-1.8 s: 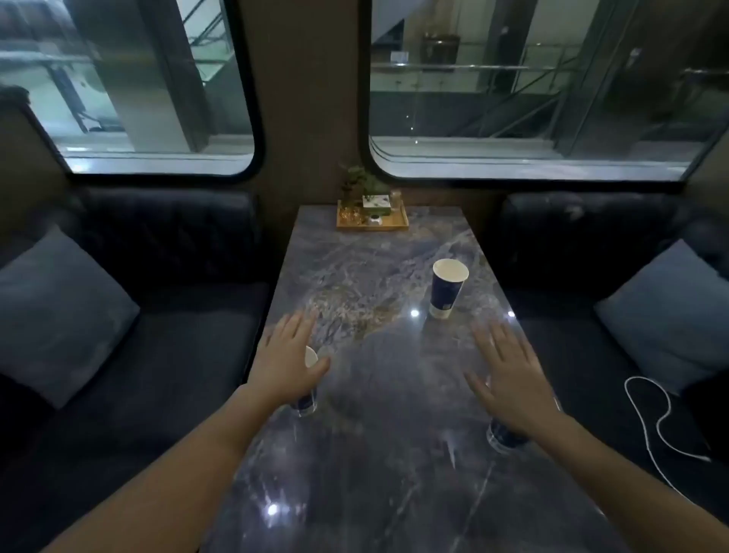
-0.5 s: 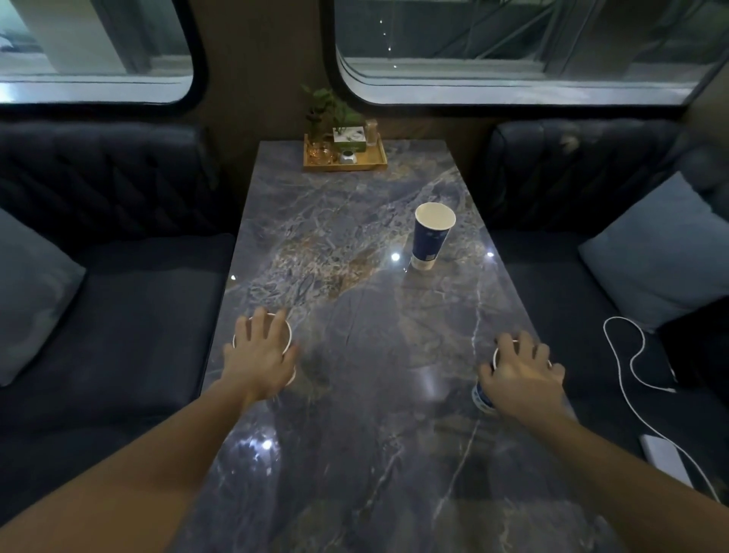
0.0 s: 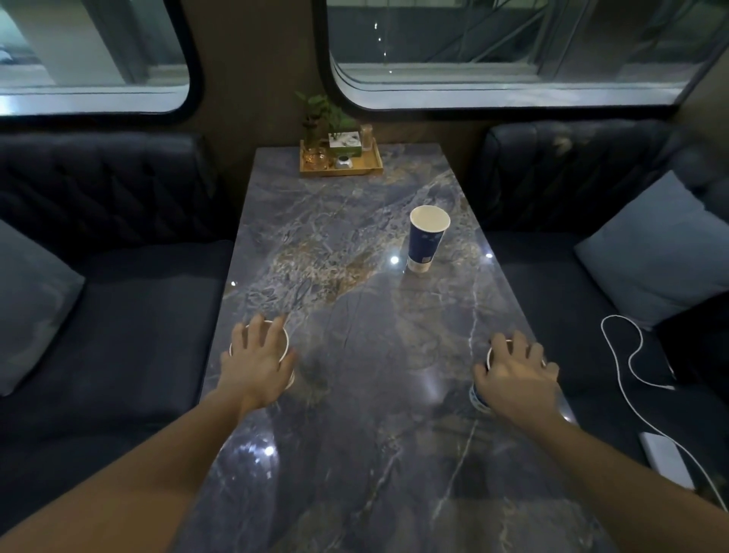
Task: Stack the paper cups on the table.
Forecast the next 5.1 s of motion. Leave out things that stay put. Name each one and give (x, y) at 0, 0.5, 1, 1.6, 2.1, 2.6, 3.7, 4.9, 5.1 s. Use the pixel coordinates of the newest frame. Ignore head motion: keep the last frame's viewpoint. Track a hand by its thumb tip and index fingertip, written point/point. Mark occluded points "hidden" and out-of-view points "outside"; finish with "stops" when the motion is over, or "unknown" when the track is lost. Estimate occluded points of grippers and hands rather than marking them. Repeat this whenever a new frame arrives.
blue paper cup: (269, 355) (284, 412) (303, 486) (300, 518) outside outside (323, 547) (344, 346) (349, 340)
blue paper cup: (492, 381) (474, 404) (446, 488) outside outside outside (345, 537) (354, 316) (359, 314)
left hand: (292, 347)/(281, 317) (300, 394)/(277, 351) (322, 483)/(270, 423) outside/(281, 474) outside/(325, 499) outside/(335, 494) outside/(344, 461) (375, 337)/(352, 300) (375, 335)/(357, 298)
right hand: (490, 368)/(505, 353) (472, 393)/(483, 362) (449, 480)/(480, 418) outside/(509, 499) outside/(443, 524) outside (375, 552)/(388, 462) (420, 295)/(421, 277) (426, 255)/(426, 236)

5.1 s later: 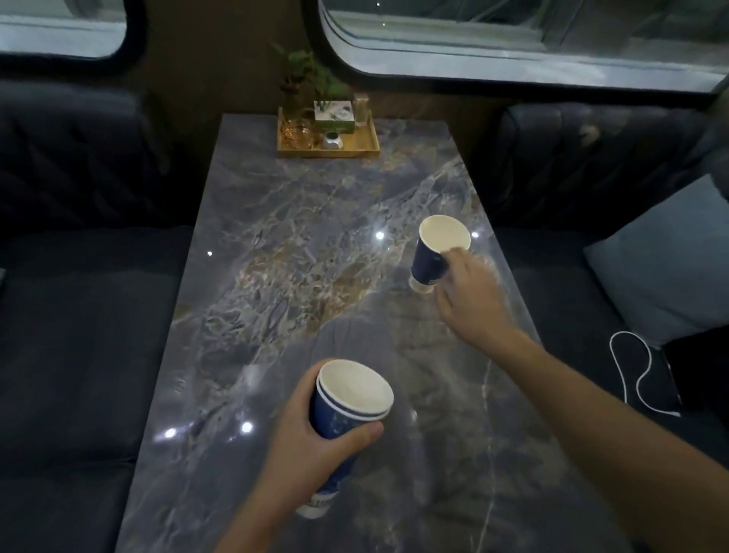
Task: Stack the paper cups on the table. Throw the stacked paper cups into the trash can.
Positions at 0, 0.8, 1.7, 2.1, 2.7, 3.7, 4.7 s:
blue paper cup: (338, 433) (320, 502) outside outside outside outside outside
blue paper cup: (353, 392) (337, 506) outside outside outside hidden hidden
blue paper cup: (435, 253) (452, 299) outside outside outside hidden hidden
left hand: (377, 430)/(351, 371) outside/(338, 477) outside outside outside unknown
right hand: (442, 290)/(443, 262) (490, 346)/(461, 346) unknown

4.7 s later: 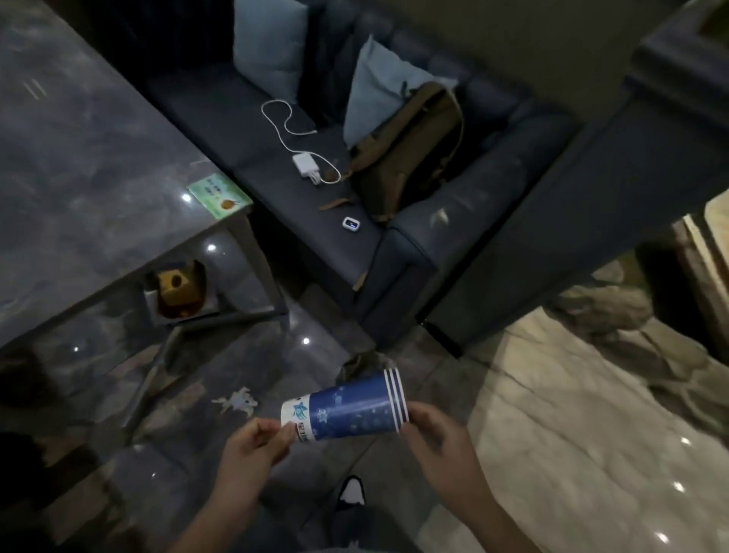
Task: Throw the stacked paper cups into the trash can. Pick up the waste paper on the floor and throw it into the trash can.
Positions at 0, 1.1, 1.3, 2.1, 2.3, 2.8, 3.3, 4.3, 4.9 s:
blue paper cup: (339, 410) (362, 403) (368, 398) (367, 389) (362, 389) (356, 384) (356, 384) hidden hidden
blue paper cup: (393, 400) (373, 356) (375, 357) (376, 360) (373, 363) (362, 359) hidden hidden hidden
blue paper cup: (401, 398) (377, 353) (378, 354) (378, 358) (376, 362) (363, 357) hidden hidden hidden
left hand: (292, 431)/(288, 439) (335, 419)/(334, 406) (345, 408)/(341, 401) (353, 390)/(349, 394) (351, 390)/(346, 390) (336, 399)/(332, 395) (283, 428)/(285, 421) (227, 434)/(228, 431) (247, 405)/(247, 415)
right hand: (404, 428)/(396, 411) (385, 372)/(378, 368) (388, 369)/(383, 369) (384, 369)/(381, 367) (383, 369)/(380, 367) (382, 376)/(378, 379) (332, 391)/(330, 393) (261, 404)/(260, 401) (250, 401)/(254, 400)

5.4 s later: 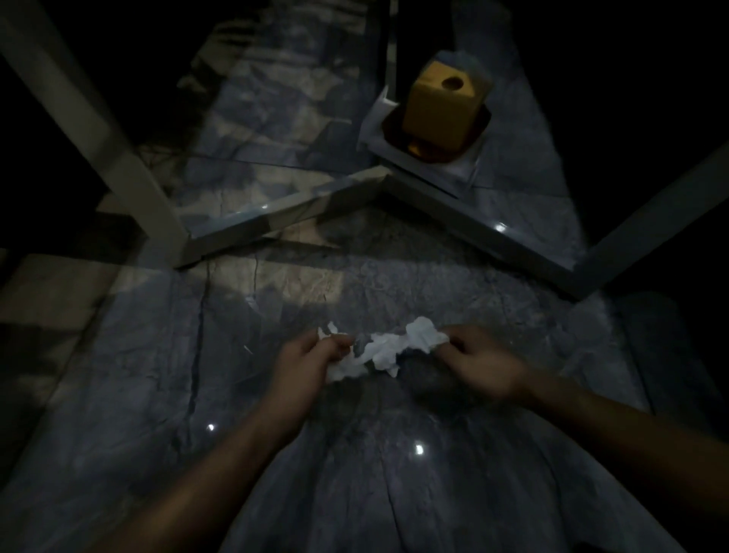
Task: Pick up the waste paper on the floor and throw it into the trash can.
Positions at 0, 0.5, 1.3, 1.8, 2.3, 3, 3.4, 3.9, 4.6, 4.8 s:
crumpled white waste paper: (383, 349) (364, 368) (349, 383) (350, 390) (347, 405) (349, 410) (348, 415) (354, 412) (350, 417) (308, 381)
left hand: (341, 344)/(356, 345) (337, 346)/(348, 370) (329, 354)/(368, 363) (349, 361)/(378, 361) (315, 358)/(348, 376) (312, 370)/(351, 359) (317, 375)/(349, 371) (319, 373)/(351, 362) (334, 369)/(361, 371) (315, 355)/(325, 376)
right hand: (429, 339)/(435, 364) (429, 334)/(443, 346) (375, 421)/(364, 401) (368, 434)/(358, 414) (396, 371)/(388, 369) (399, 337)/(387, 319) (383, 339)/(378, 333) (393, 325)/(402, 327) (349, 421)/(342, 423) (382, 377)/(373, 374)

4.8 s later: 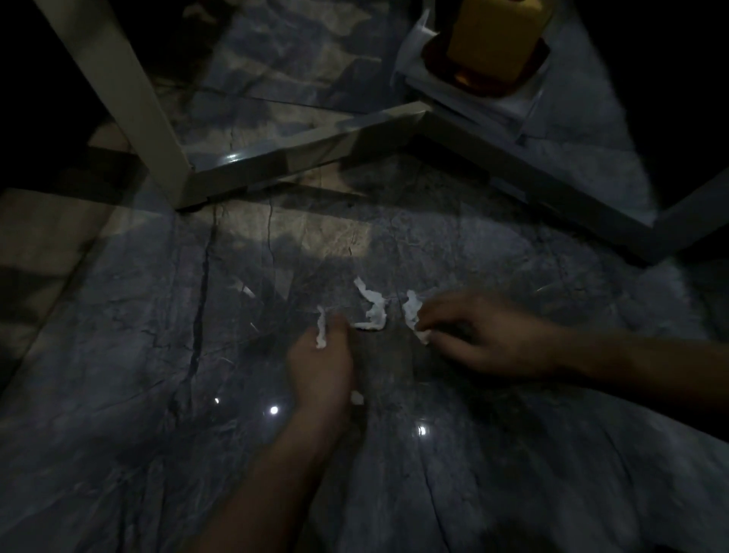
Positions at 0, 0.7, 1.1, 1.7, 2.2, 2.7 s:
crumpled white waste paper: (330, 342) (371, 304) (350, 344) hidden hidden hidden
left hand: (341, 310)/(353, 335) (388, 305)/(384, 311) (368, 340)/(368, 372) unknown
right hand: (427, 337)/(413, 335) (417, 343)/(427, 335) (455, 337)/(440, 340) unknown

